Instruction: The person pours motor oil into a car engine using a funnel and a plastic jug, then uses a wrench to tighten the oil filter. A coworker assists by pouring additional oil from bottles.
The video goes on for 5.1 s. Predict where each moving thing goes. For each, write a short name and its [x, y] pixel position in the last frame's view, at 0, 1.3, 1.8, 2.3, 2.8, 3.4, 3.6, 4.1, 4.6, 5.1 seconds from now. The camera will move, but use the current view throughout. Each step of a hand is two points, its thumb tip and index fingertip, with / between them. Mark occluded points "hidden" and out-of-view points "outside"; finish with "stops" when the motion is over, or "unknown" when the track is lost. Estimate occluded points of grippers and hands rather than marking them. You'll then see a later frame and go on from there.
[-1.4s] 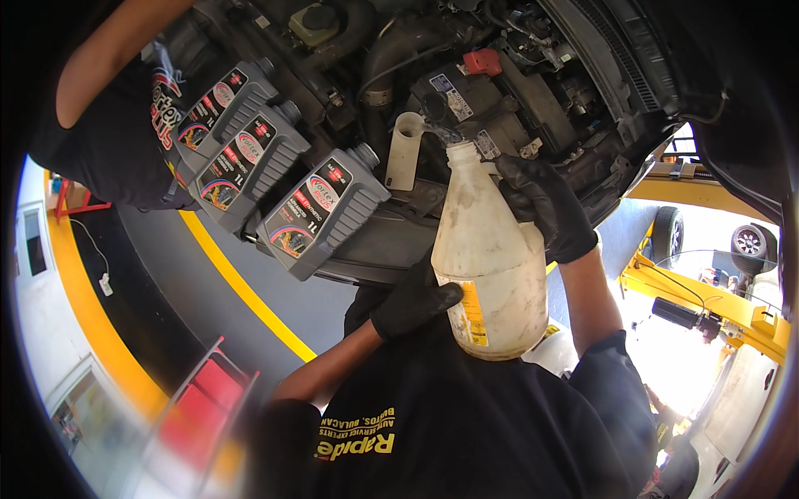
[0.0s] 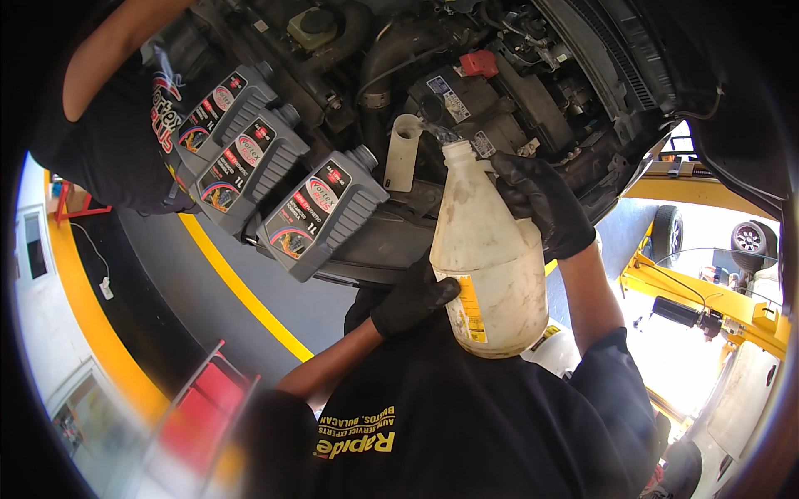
translucent white plastic jug: [488, 258] [490, 265] [489, 262] [490, 261] [489, 255] [474, 241] [471, 237] [489, 243] [629, 292] [624, 316]
round black reservoir cap: [432, 107] [432, 107] [432, 107] [432, 107] [432, 107] [432, 107] [432, 107] [422, 110] [413, 113] [405, 116]
left hand: [459, 282]/[459, 242] [459, 287]/[456, 243] [455, 279]/[458, 244] [455, 281]/[459, 242] [453, 277]/[458, 240] [448, 264]/[456, 237] [445, 260]/[454, 236] [456, 268]/[456, 223] [415, 86]/[438, 76] [424, 96]/[423, 76]
right hand: [508, 160]/[495, 164] [510, 163]/[487, 162] [511, 158]/[492, 163] [508, 161]/[487, 159] [512, 156]/[498, 163] [510, 148]/[487, 150] [510, 144]/[483, 143] [536, 142]/[511, 129] [681, 304]/[694, 294] [643, 320]/[643, 313]

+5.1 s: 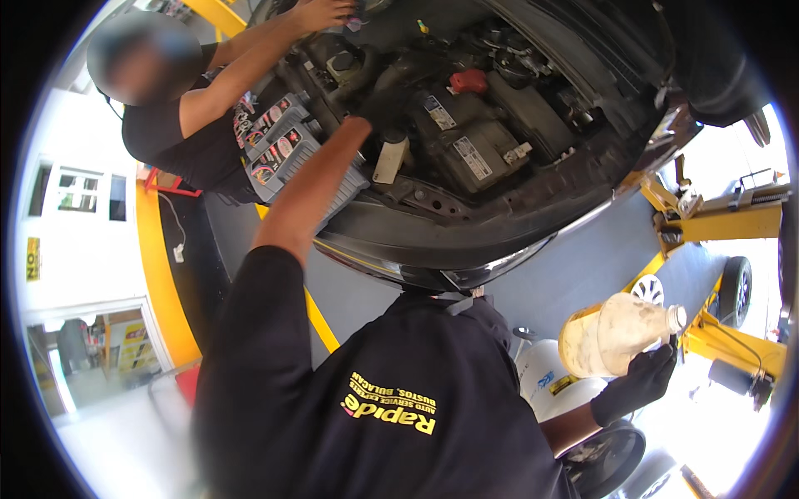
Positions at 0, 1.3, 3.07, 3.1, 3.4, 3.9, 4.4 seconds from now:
translucent white plastic jug: [617, 334] [211, 324] [196, 201] stops
left hand: [415, 114]/[419, 99] [298, 386]/[298, 385] [187, 237]/[187, 234] [187, 239]/[187, 236] [189, 244]/[191, 243] [196, 246]/[197, 247] [243, 243]/[246, 243]
right hand: [656, 352]/[660, 344] [215, 303]/[228, 299] [201, 205]/[202, 200] [200, 204]/[201, 198] [217, 238]/[225, 236] [235, 303]/[241, 303] [263, 356]/[262, 351]

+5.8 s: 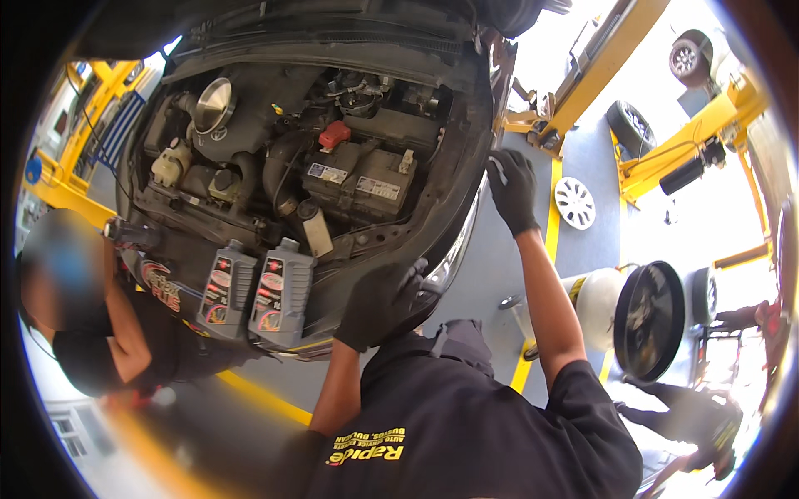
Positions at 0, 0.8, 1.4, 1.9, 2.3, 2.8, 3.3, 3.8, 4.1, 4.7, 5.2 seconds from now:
long black rubber seal strip: [375, 72] [375, 72] [409, 63] [393, 53] [375, 44] [363, 45] [344, 27] [327, 36] [324, 40] [361, 30] [278, 42]
left hand: [417, 280]/[421, 262] [404, 78]/[401, 69] [416, 72]/[419, 65] [385, 61]/[382, 51] [362, 65]/[361, 56] [350, 62]/[349, 56] [329, 54]/[324, 51] [313, 47]/[309, 51] [313, 55]/[316, 52] [314, 53]/[316, 51] [309, 66]/[310, 71]
right hand: [493, 165]/[495, 155] [435, 76]/[427, 74] [446, 82]/[443, 77] [418, 43]/[419, 43] [393, 50]/[391, 40] [377, 64]/[376, 60] [345, 9]/[330, 16] [326, 47]/[322, 44] [329, 58]/[325, 53] [337, 52]/[332, 48] [274, 31]/[275, 21]

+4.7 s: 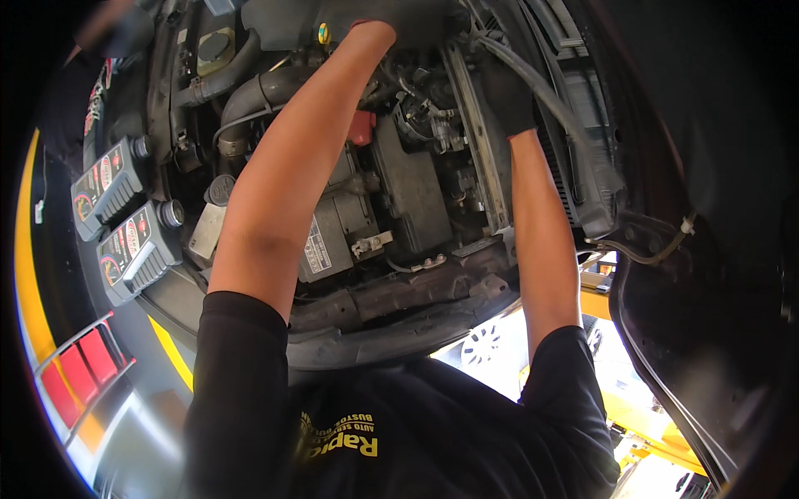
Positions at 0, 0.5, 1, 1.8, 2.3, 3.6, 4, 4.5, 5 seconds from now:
dark gray plastic cowl panel: [494, 147] [494, 147] [494, 147] [494, 147] [494, 147] [490, 124] [492, 127] [509, 144] [518, 142]
long black rubber seal strip: [524, 72] outside outside hidden hidden hidden hidden hidden hidden
left hand: [450, 22]/[455, 23] [426, 28]/[423, 32] [423, 43]/[421, 47] [462, 39]/[439, 49] [445, 26]/[448, 46] [454, 46]/[430, 50] [453, 45]/[432, 44] [498, 172]/[486, 174] [500, 158]/[487, 162]
right hand: [472, 52]/[474, 42] outside outside [474, 173]/[500, 161] [477, 188]/[500, 174] [474, 186]/[498, 173] [472, 191]/[501, 171] [477, 219]/[497, 213] [478, 216]/[488, 202]

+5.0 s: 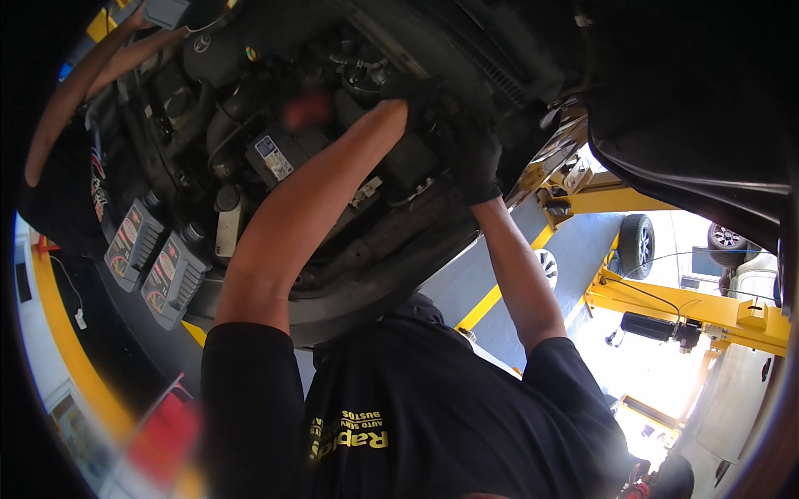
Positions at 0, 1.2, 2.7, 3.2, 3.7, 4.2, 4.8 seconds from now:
dark gray plastic cowl panel: [443, 56] [430, 61] [438, 69] [414, 37] [399, 37] [377, 19] [224, 389]
left hand: [444, 79]/[438, 88] [466, 131]/[461, 111] [465, 120]/[461, 111] [441, 106]/[442, 91] outside/[354, 14] outside [159, 402]/[161, 390]
right hand: [443, 132]/[446, 116] [440, 94]/[447, 81] [464, 80]/[460, 73] [436, 93]/[454, 70] [428, 98]/[441, 73] [437, 106]/[453, 77] [352, 298]/[333, 281]

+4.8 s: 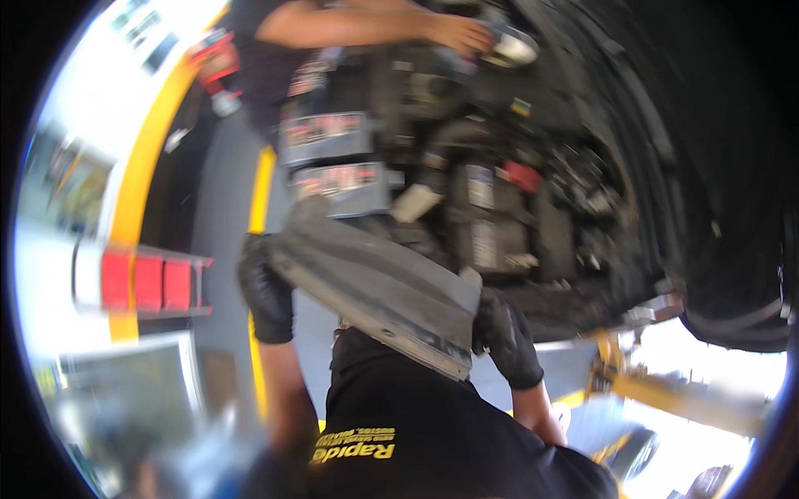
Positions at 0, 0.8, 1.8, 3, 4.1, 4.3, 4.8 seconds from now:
dark gray plastic cowl panel: [375, 289] [225, 226] [178, 95] hidden hidden hidden hidden
blue and white fuel filter box: hidden hidden hidden hidden [282, 42] [284, 12] outside
left hand: [256, 243]/[271, 237] [187, 280]/[196, 284] [169, 107]/[172, 111] [226, 30]/[225, 27] outside outside outside
right hand: [489, 318]/[484, 297] [234, 223]/[236, 222] [184, 95]/[188, 97] [307, 43]/[313, 47] [300, 45]/[293, 48] [291, 12]/[281, 11] outside

